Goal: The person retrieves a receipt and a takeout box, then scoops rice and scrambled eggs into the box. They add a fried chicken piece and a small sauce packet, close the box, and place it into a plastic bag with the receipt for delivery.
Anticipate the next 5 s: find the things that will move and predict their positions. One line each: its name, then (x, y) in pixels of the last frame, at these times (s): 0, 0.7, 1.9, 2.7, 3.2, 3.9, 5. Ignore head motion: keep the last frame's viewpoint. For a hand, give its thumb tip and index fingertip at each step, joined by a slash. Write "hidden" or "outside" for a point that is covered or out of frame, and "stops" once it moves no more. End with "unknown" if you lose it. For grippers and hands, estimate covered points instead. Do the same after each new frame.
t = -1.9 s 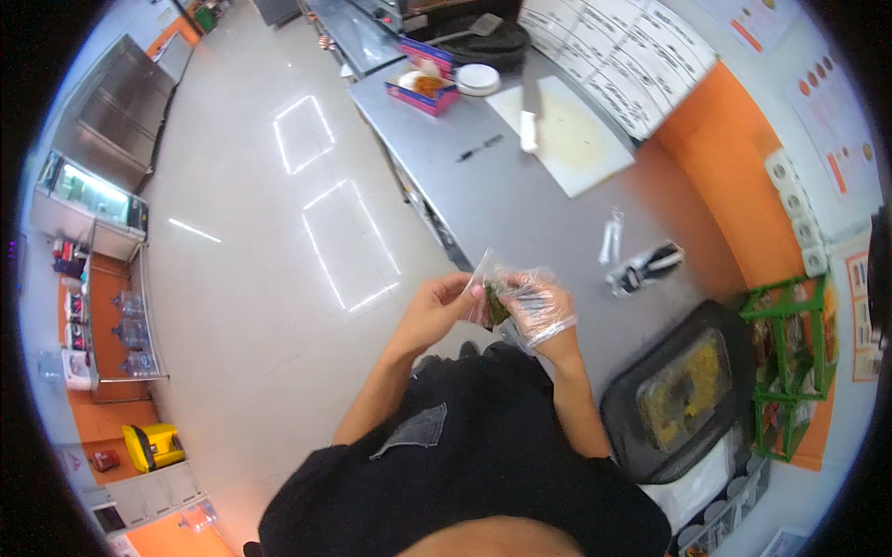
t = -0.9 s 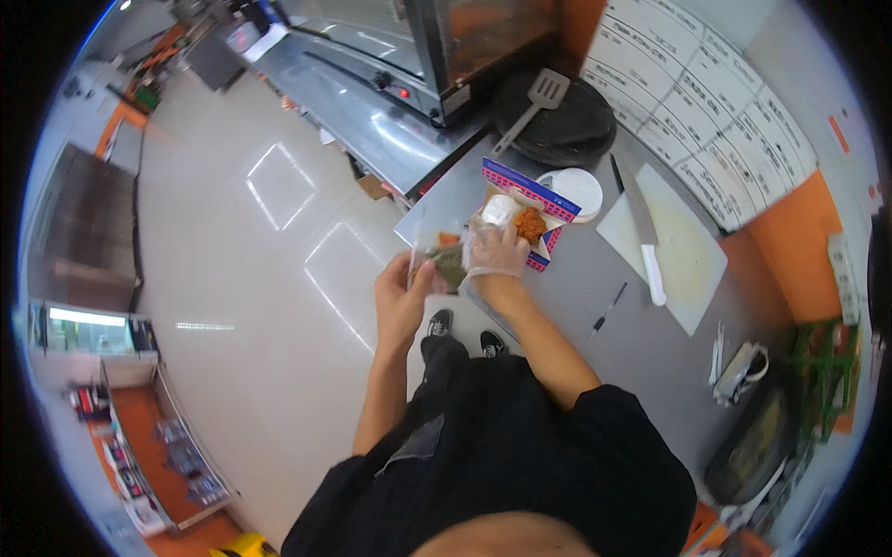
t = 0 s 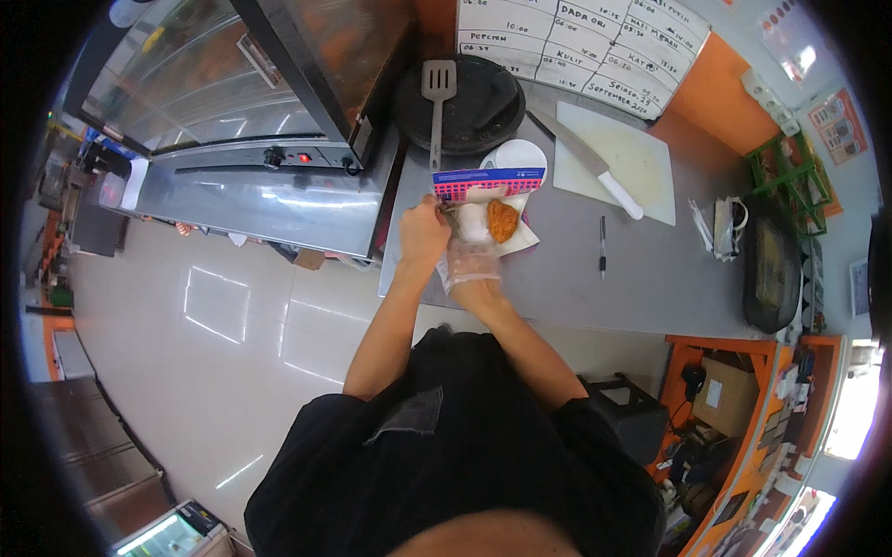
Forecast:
pink and blue takeout box: (488, 212) (495, 213) (525, 236) (557, 265) stops
black mesh food cover: (771, 262) (771, 262) (771, 262) (771, 262) (772, 272) (827, 228) (834, 239)
left hand: (438, 211)/(436, 207) (457, 228)/(452, 213) (510, 246)/(502, 220) (714, 306)/(711, 286) (747, 301)/(734, 281) (823, 187)/(817, 180) (746, 275)/(740, 254)
right hand: (451, 260)/(452, 248) (468, 266)/(470, 259) (594, 347)/(600, 336) (772, 341)/(766, 343) (780, 319)/(771, 320) (753, 276)/(751, 275) (752, 275)/(746, 265)

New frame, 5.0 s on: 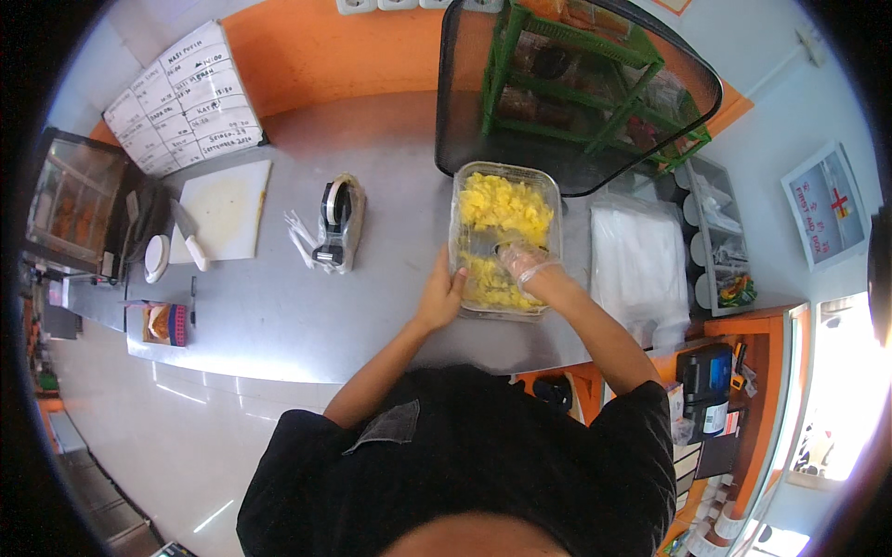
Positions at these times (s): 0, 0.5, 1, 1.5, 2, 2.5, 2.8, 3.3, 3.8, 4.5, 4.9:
gray serving spoon: (482, 244) (488, 231) (496, 239) (492, 279) (510, 258) (494, 291) (493, 266) (485, 280) (481, 289) (482, 283) (515, 262)
left hand: (463, 267)/(447, 237) (463, 265)/(449, 233) (477, 284)/(452, 245) (480, 303)/(463, 263) (480, 307)/(463, 266) (485, 308)/(468, 267) (481, 309)/(467, 269) (479, 310)/(458, 268) (477, 305)/(463, 266) stops
right hand: (513, 258)/(503, 245) (513, 253)/(509, 240) (525, 266)/(517, 260) (513, 288)/(515, 290) (541, 266)/(542, 263) (515, 292)/(520, 294) (519, 265)/(519, 268) (511, 291)/(514, 291) (499, 280)/(499, 287) (504, 285)/(498, 285) (539, 265)/(535, 268)

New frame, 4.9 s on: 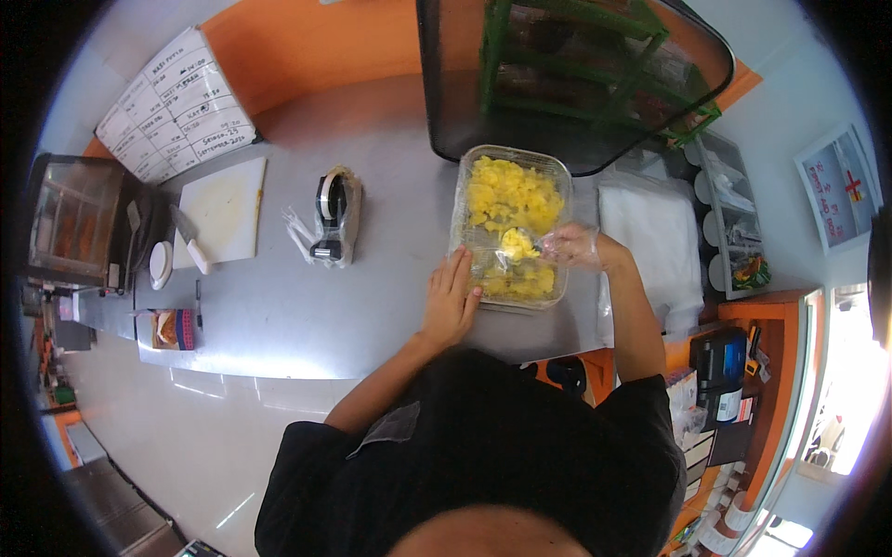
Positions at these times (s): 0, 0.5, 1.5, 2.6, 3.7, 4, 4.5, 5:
gray serving spoon: (519, 246) (546, 227) (200, 320) (183, 320) (185, 334) (180, 317) (312, 245) (559, 238)
left hand: (476, 287)/(467, 252) (485, 293)/(467, 251) (174, 336)/(159, 325) (169, 336)/(164, 311) (169, 338)/(166, 315) (165, 334)/(164, 316) (146, 337)/(148, 326) (82, 256)/(80, 234)
right hand: (544, 247)/(540, 251) (579, 231)/(574, 238) (197, 316)/(204, 319) (192, 336)/(186, 323) (194, 352)/(189, 338) (187, 342)/(183, 332) (308, 306)/(302, 284) (541, 254)/(551, 250)

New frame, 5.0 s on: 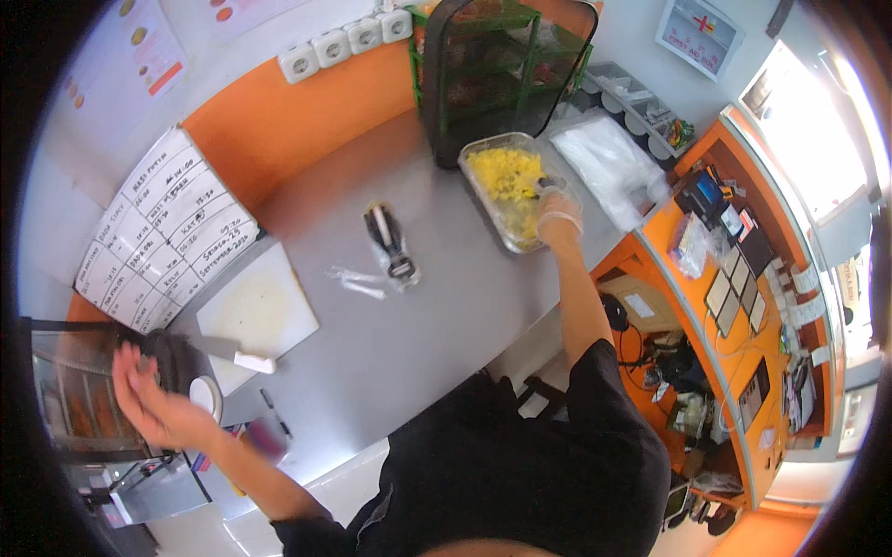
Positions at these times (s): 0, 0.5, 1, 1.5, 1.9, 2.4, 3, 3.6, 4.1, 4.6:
black mesh food cover: (505, 75) (497, 69) (538, 194) (512, 188) stops
gray serving spoon: (545, 187) (512, 196) (512, 196) hidden hidden hidden hidden hidden hidden hidden
left hand: (130, 376)/(117, 353) (456, 18)/outside (547, 289)/(566, 277) (539, 377)/(527, 356) (361, 508)/(362, 506) (284, 514)/(282, 517) (201, 469)/(189, 466) (194, 473)/(185, 467) (188, 464)/(181, 458) (245, 522)/(256, 512)
right hand: (542, 203)/(545, 198) (533, 232)/(541, 229) (560, 304)/(556, 303) (504, 344)/(490, 340) (370, 507)/(374, 511) (284, 523)/(289, 523) (117, 514)/(106, 506) unknown

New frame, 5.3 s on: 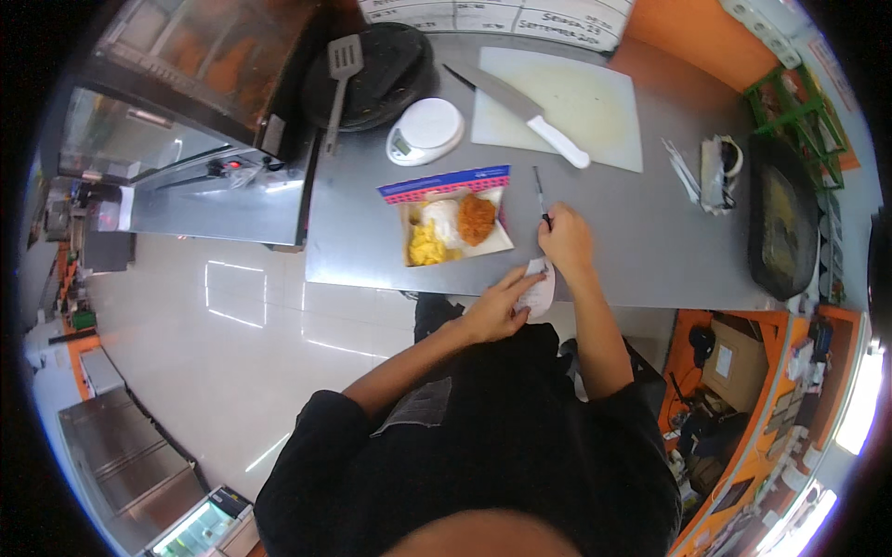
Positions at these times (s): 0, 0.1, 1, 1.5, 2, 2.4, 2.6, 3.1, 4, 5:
white paper receipt: (537, 288) (551, 276) (558, 246) stops
black pen: (542, 199) (568, 203) (606, 282) (591, 285) (595, 282) (600, 288) (599, 287) (603, 285) (601, 289) (603, 296)
left hand: (523, 312)/(541, 276) (537, 295)/(553, 258) (555, 273)/(543, 239) (556, 277)/(544, 234) stops
right hand: (543, 219)/(556, 217) (566, 224)/(574, 222) (574, 267)/(578, 261) (563, 265)/(571, 262) (567, 263)/(576, 260) (573, 268)/(581, 265) (572, 268)/(580, 266) (575, 265)/(582, 264) (574, 269)/(581, 268) (575, 276)/(582, 274)

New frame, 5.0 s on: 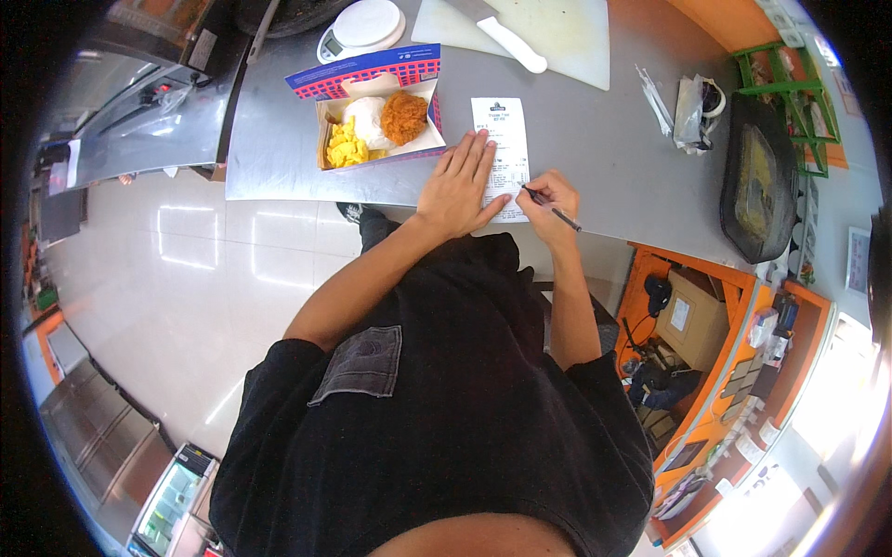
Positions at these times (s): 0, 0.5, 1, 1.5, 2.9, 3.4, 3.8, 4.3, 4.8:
pink and blue takeout box: (372, 116) (372, 116) (372, 116) (372, 116) (383, 108) (377, 95) (375, 99) (378, 115) (383, 119)
black pen: (552, 209) (550, 207) (544, 215) (539, 191) (491, 127) (491, 127) (491, 127) (491, 127) hidden
right hand: (522, 192)/(530, 190) (521, 190)/(529, 190) (516, 198)/(522, 192) (513, 181)/(520, 176) (400, 92)/(450, 63) (420, 88)/(442, 56) (441, 87)/(443, 50) (449, 106)/(445, 70) (431, 102)/(442, 72)

